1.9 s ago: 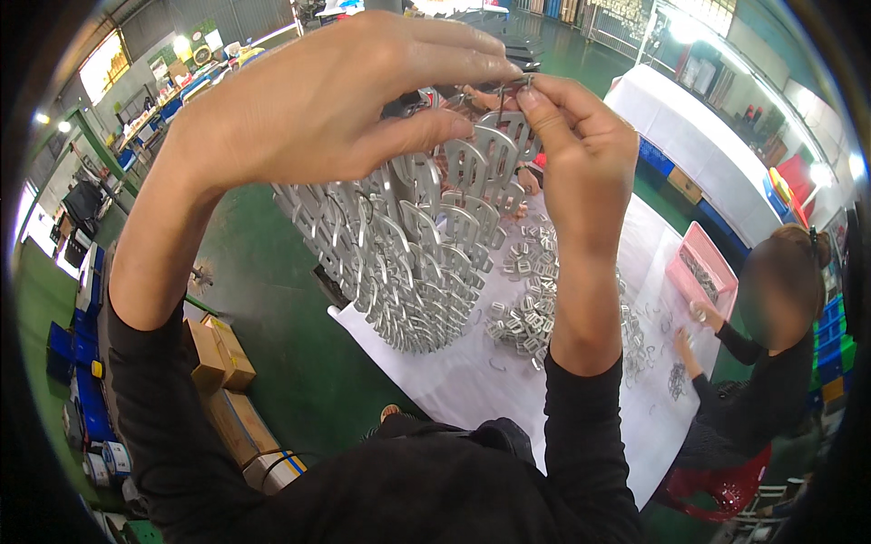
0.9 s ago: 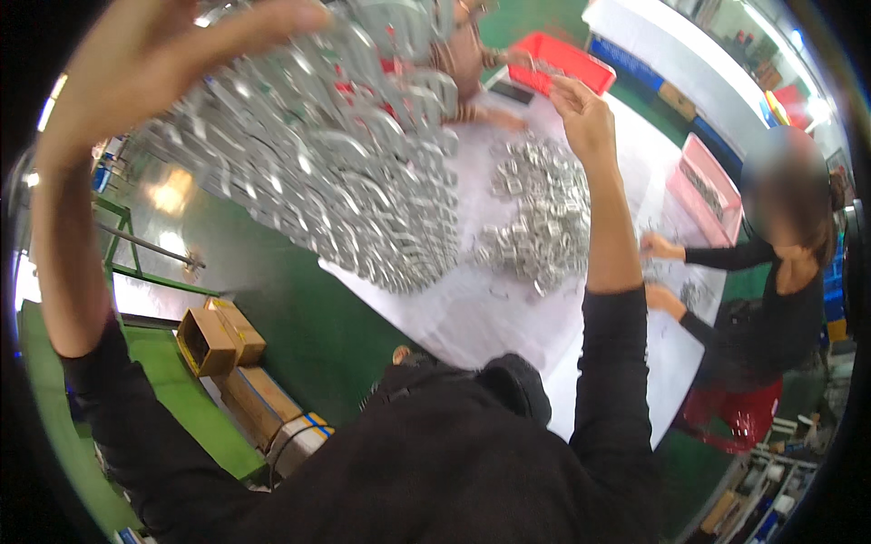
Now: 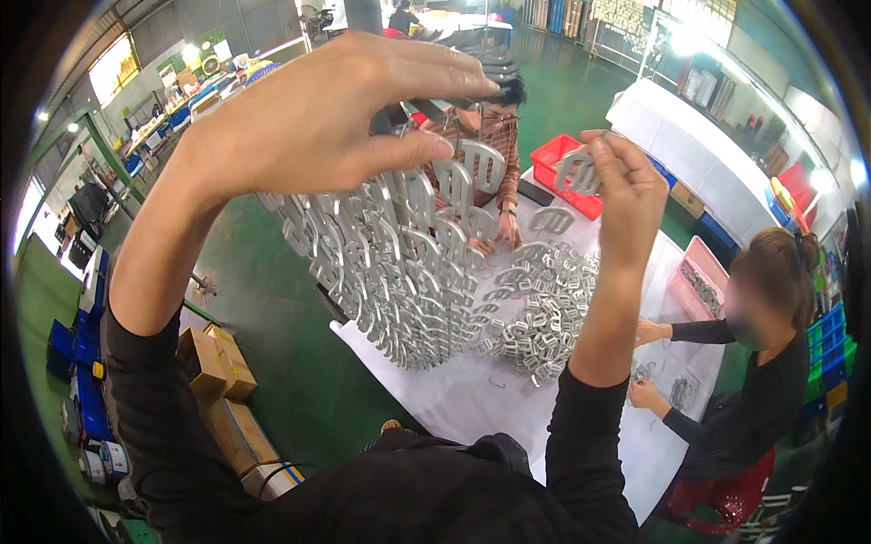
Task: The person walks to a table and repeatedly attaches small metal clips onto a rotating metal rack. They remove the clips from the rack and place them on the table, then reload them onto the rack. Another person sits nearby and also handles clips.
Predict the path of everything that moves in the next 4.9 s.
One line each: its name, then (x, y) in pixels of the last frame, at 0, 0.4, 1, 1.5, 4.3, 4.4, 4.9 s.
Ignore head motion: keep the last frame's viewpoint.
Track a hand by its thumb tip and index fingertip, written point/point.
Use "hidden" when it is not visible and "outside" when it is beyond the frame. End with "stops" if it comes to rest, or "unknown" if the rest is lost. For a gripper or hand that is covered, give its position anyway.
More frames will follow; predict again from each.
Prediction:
rotating metal rack hung with clips: (388, 231) (391, 233) (392, 233) (366, 234) hidden hidden hidden
string of silver clips: (544, 231) (578, 293) hidden hidden hidden hidden hidden
string of silver clips: hidden hidden (487, 210) (573, 228) hidden hidden hidden
string of silver clips: hidden hidden hidden hidden (502, 254) (501, 254) (593, 276)
left hand: (430, 148)/(489, 88) (446, 146)/(496, 73) (432, 172)/(489, 102) (419, 143)/(461, 70) unknown
right hand: (601, 142)/(589, 136) (609, 244)/(607, 245) (508, 126)/(495, 118) (630, 145)/(624, 140) (551, 101)/(538, 97) (559, 103)/(543, 99) (646, 203)/(641, 200)

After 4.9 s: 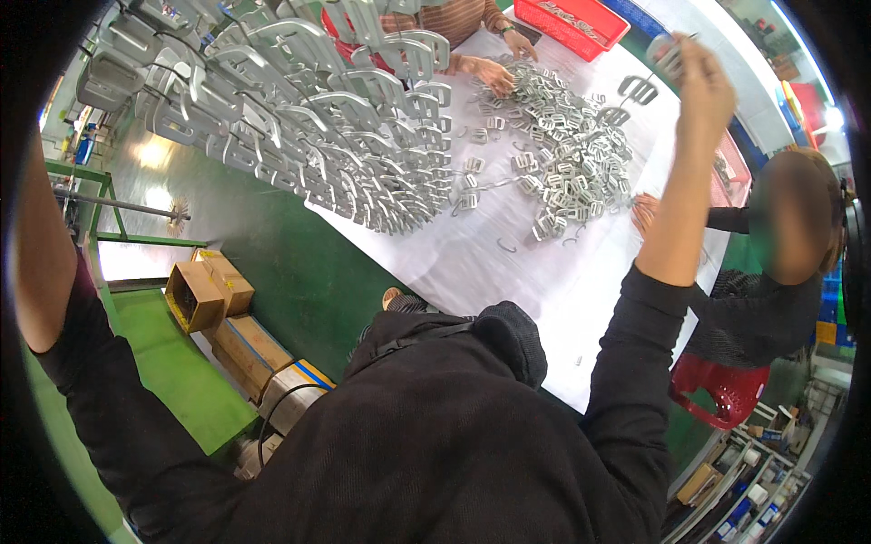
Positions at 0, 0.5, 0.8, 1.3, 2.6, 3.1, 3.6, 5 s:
rotating metal rack hung with clips: hidden (315, 38) (233, 7) (222, 9) (192, 33) (205, 41) (217, 44) (208, 54)
string of silver clips: hidden hidden hidden hidden outside outside (624, 115) hidden
right hand: (685, 42)/(676, 37) (577, 60)/(577, 46) unknown

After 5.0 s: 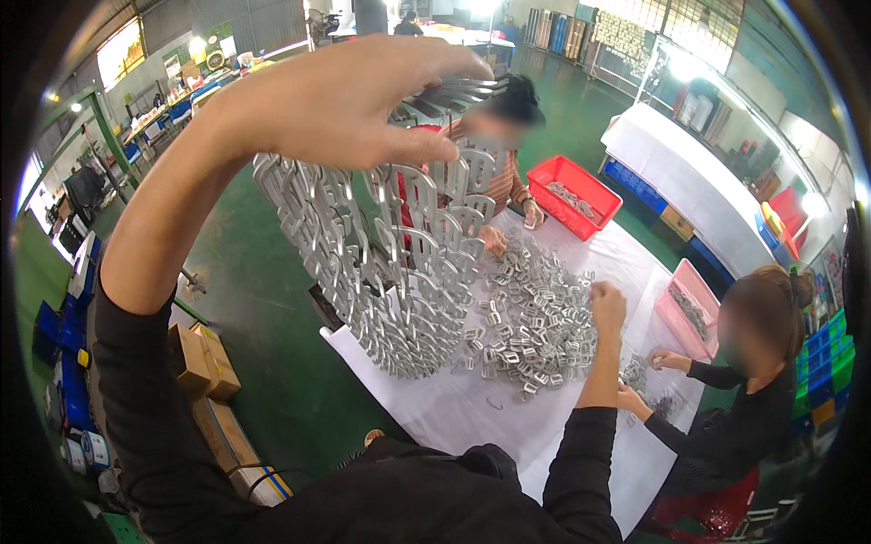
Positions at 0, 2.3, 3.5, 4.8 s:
rotating metal rack hung with clips: (378, 238) (413, 264) (392, 248) (396, 242)
left hand: (433, 143)/(486, 75) (445, 146)/(472, 88) (439, 153)/(486, 102) (435, 147)/(471, 89)
right hand: (595, 288)/(597, 288) (521, 158)/(510, 144) (508, 127)/(496, 119) (614, 165)/(604, 154)

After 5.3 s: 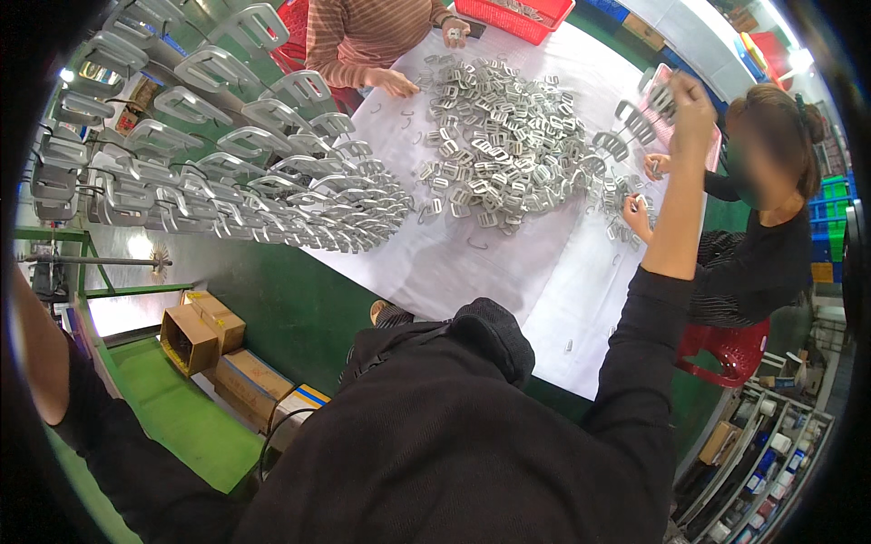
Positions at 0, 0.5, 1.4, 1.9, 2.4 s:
rotating metal rack hung with clips: hidden hidden (102, 147) (95, 160) (94, 163)
string of silver clips: hidden hidden outside (324, 24) (305, 16)
right hand: (670, 79)/(666, 75) (556, 33)/(551, 21) unknown

